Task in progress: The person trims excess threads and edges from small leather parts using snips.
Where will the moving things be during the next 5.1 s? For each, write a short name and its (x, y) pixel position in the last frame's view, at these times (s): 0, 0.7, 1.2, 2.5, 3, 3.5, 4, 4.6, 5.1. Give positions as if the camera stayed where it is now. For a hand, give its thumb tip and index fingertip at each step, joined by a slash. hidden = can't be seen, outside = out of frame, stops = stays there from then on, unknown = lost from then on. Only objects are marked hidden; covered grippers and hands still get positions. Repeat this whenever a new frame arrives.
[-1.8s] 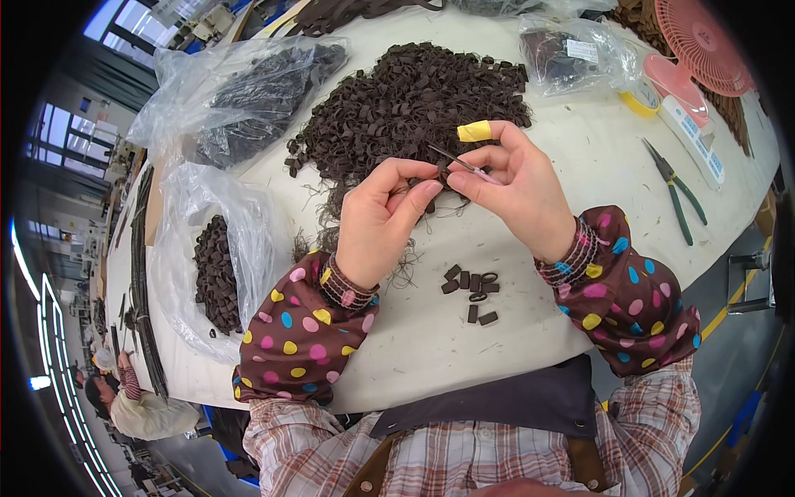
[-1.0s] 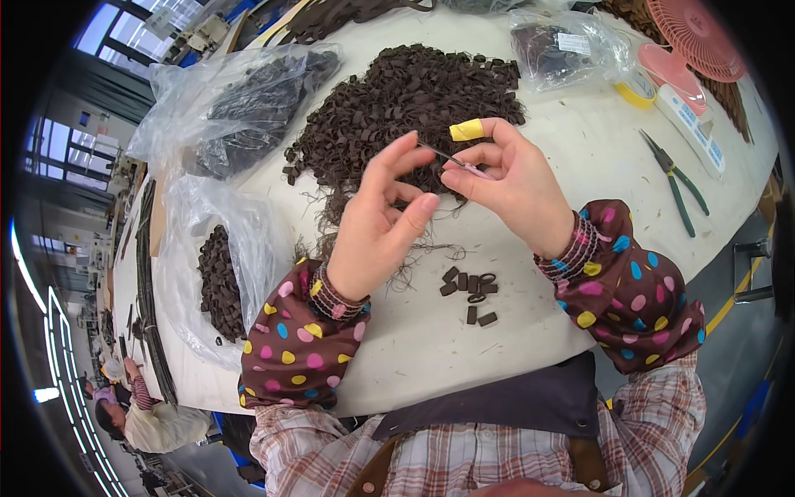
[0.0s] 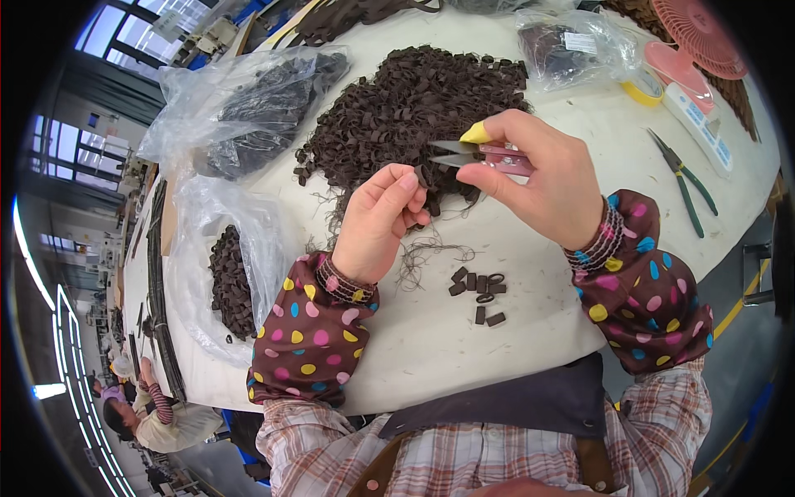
pink-handled thread snips: (478, 155) (453, 181) (463, 162) (452, 207) (479, 244) (467, 216) (459, 203) (480, 177) (467, 179)
small brown leather loop: (422, 178) (428, 180) (438, 182) (431, 214) (479, 257) hidden hidden hidden hidden
small brown leather loop: hidden hidden hidden hidden (371, 237) (368, 235) (435, 212) hidden hidden
tangled clump of brown threads: hidden hidden hidden (350, 208) (350, 208) (350, 208) (447, 263) (415, 259) (347, 255)
left hand: (407, 174)/(417, 177) (417, 179)/(422, 182) (420, 178)/(420, 173) (422, 197)/(420, 188) (422, 272)/(444, 260) (356, 237)/(359, 227) (428, 219)/(432, 206) (387, 252)/(388, 244) (380, 282)/(318, 234)
right hand: (469, 171)/(483, 135) (474, 193)/(484, 179) (451, 179)/(455, 137) (435, 223)/(436, 182) (486, 253)/(481, 239) (469, 231)/(469, 213) (448, 213)/(439, 166) (458, 189)/(454, 150) (457, 193)/(452, 150)

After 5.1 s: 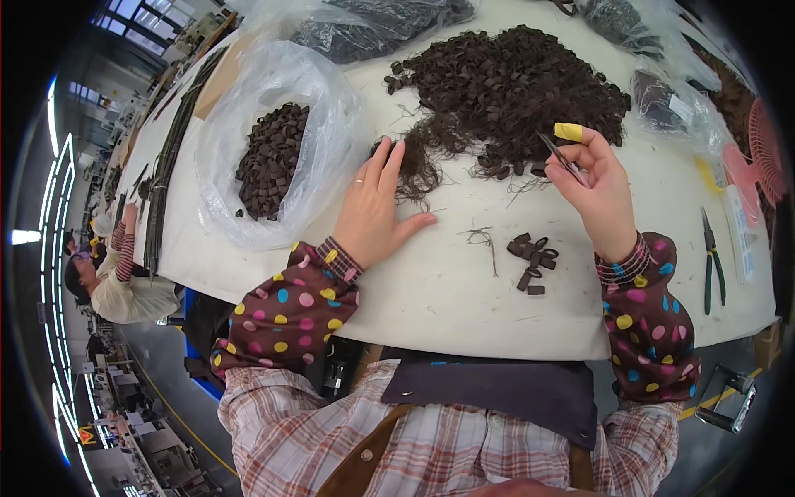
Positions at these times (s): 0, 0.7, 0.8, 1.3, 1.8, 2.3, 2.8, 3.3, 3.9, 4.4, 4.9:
pink-handled thread snips: (563, 159) (582, 144) (593, 135) (625, 112) (574, 162) (554, 181) (554, 169) (599, 157) (559, 173) stops
small brown leather loop: hidden hidden hidden hidden (548, 158) (535, 177) (536, 175) (538, 173) (540, 171) (518, 154) (523, 167)
left hand: (431, 215)/(396, 141) (418, 147)/(419, 123) (463, 178)/(486, 152) (548, 400)/(581, 393) (541, 165)/(544, 150) (524, 179)/(532, 180) (535, 180)/(530, 163) (529, 179)/(524, 170) (532, 165)/(540, 178) (534, 168)/(527, 156) (515, 155)/(515, 144)
right hand: (551, 165)/(558, 130) (572, 146)/(578, 124) (585, 141)/(591, 121) (611, 123)/(612, 118) (565, 160)/(578, 133) (550, 186)/(559, 141) (541, 185)/(541, 145) (578, 165)/(589, 128) (546, 179)/(557, 140) (553, 180)/(566, 138) (549, 180)/(566, 137)

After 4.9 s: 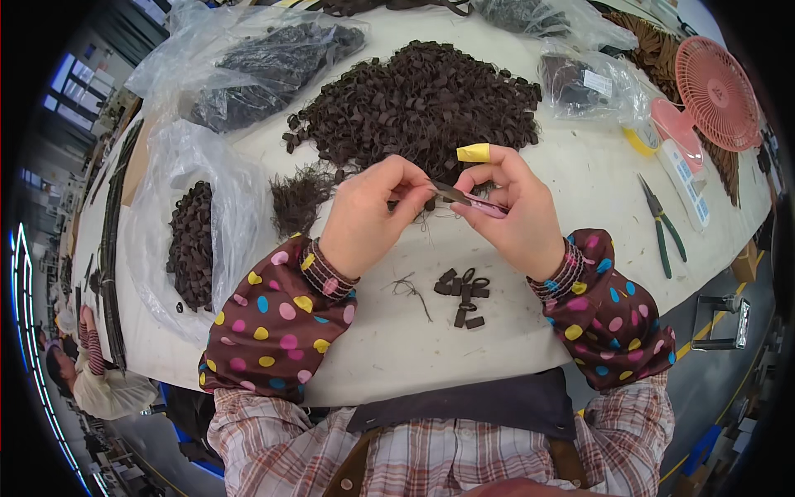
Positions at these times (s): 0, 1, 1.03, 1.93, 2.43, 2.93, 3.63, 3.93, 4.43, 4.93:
pink-handled thread snips: (467, 201) (477, 185) (473, 186) (468, 199) (483, 198) (474, 177) (464, 183) (463, 184) (459, 187) (485, 175)
small brown leather loop: (431, 201) (453, 192) (451, 195) (447, 204) (452, 196) (454, 189) (433, 184) (435, 185) (433, 186) (449, 191)
left hand: (421, 191)/(418, 180) (437, 203)/(438, 189) (437, 206)/(439, 189) (430, 178)/(458, 194) (434, 193)/(438, 211) (439, 198)/(447, 197) (420, 187)/(429, 186) (424, 188)/(432, 189) (425, 191)/(433, 189) (432, 200)/(439, 197)
right hand: (462, 208)/(471, 157) (465, 198)/(470, 151) (464, 200)/(468, 153) (459, 210)/(464, 157) (464, 203)/(476, 154) (462, 192)/(464, 172) (472, 199)/(492, 177) (477, 202)/(495, 186) (475, 202)/(493, 190) (467, 189)/(475, 159)

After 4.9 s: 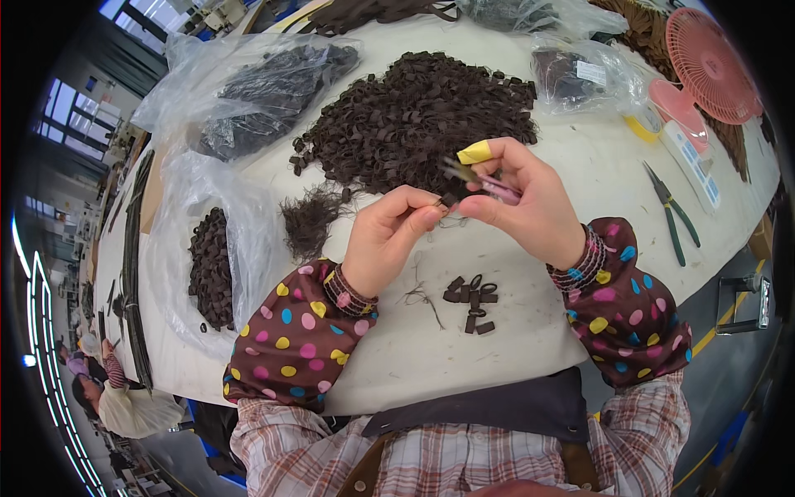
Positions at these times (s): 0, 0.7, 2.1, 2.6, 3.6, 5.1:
pink-handled thread snips: (482, 181) (466, 199) (472, 193) (475, 182) (475, 178) (458, 192)
small brown leather loop: (448, 200) (428, 204) (448, 205) (448, 191) (447, 181) (429, 191)
left hand: (433, 211)/(440, 207) (417, 211)/(426, 210) (424, 214)/(436, 214) (444, 208)/(440, 178) (439, 194)/(435, 183) (419, 191)/(420, 192)
right hand: (464, 197)/(471, 166) (468, 214)/(488, 186) (462, 216)/(456, 145) (458, 196)/(470, 133) (462, 184)/(476, 149) (473, 211)/(488, 191)

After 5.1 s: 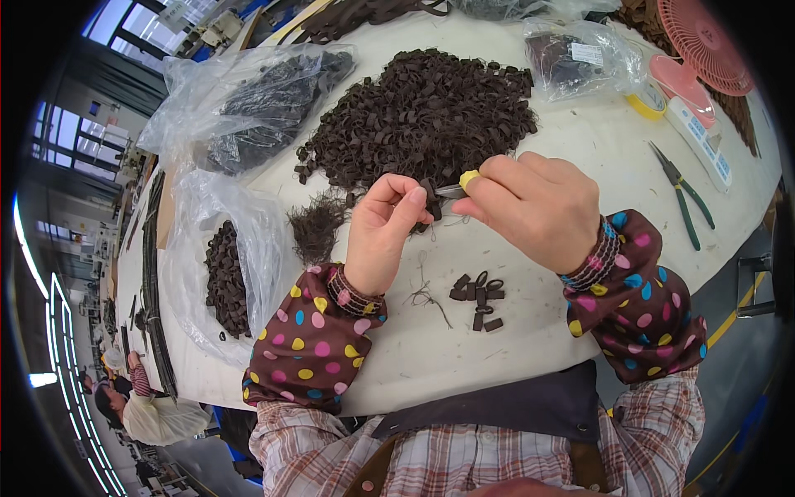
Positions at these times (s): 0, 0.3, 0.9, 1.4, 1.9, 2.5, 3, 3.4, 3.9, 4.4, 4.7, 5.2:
pink-handled thread snips: (455, 191) (456, 195) (469, 176) (459, 186) (451, 204) (462, 211) (442, 215) (441, 206) (455, 226) (465, 279) (460, 250) (469, 186)
small brown leather loop: (429, 191) (432, 195) (451, 200) (436, 200) (428, 212) (426, 219) (422, 227) (421, 231) (446, 247) (450, 300) stops
loose brown thread strands: (427, 298) (427, 298) (427, 298) (427, 298) (427, 298) (427, 298) (427, 298) (427, 298) (427, 298) (360, 251) (363, 249) hidden
left hand: (418, 192)/(420, 193) (424, 195)/(423, 195) (441, 208)/(438, 204) (427, 187)/(427, 186) (413, 193)/(411, 191) (417, 196)/(410, 195) (414, 198)/(411, 199) (412, 197)/(409, 199) (412, 219)/(406, 214) (361, 254)/(356, 237) (349, 199)/(337, 193) (379, 197)/(376, 186)
right hand: (472, 209)/(485, 188) (471, 210)/(487, 189) (458, 196)/(452, 161) (451, 202)/(455, 158) (440, 211)/(453, 174) (452, 220)/(471, 203) (451, 221)/(465, 212) (453, 212)/(463, 205) (454, 235)/(445, 194) (472, 293)/(462, 261) (460, 266)/(459, 240) (461, 198)/(457, 172)

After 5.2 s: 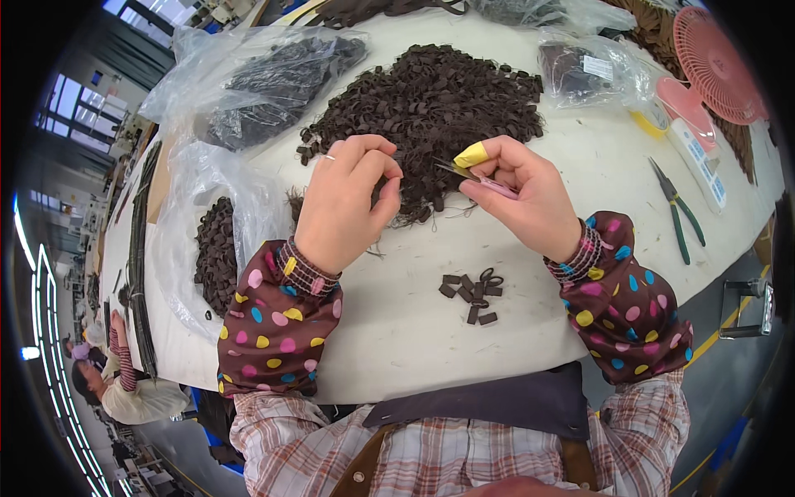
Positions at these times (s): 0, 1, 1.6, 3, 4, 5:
pink-handled thread snips: (477, 179) (477, 174) (485, 161) (483, 189) (487, 185) (481, 172)
small brown leather loop: hidden hidden (459, 185) (464, 195) (459, 178) (439, 171)
left hand: (385, 182)/(383, 171) (408, 217)/(406, 206) (454, 190)/(443, 187) (443, 209)/(448, 219) (442, 181)/(454, 194) (429, 182)/(436, 177)
right hand: (468, 191)/(466, 165) (471, 185)/(471, 164) (470, 172)/(474, 145) (479, 200)/(471, 148) (475, 190)/(482, 137) (480, 183)/(494, 162)

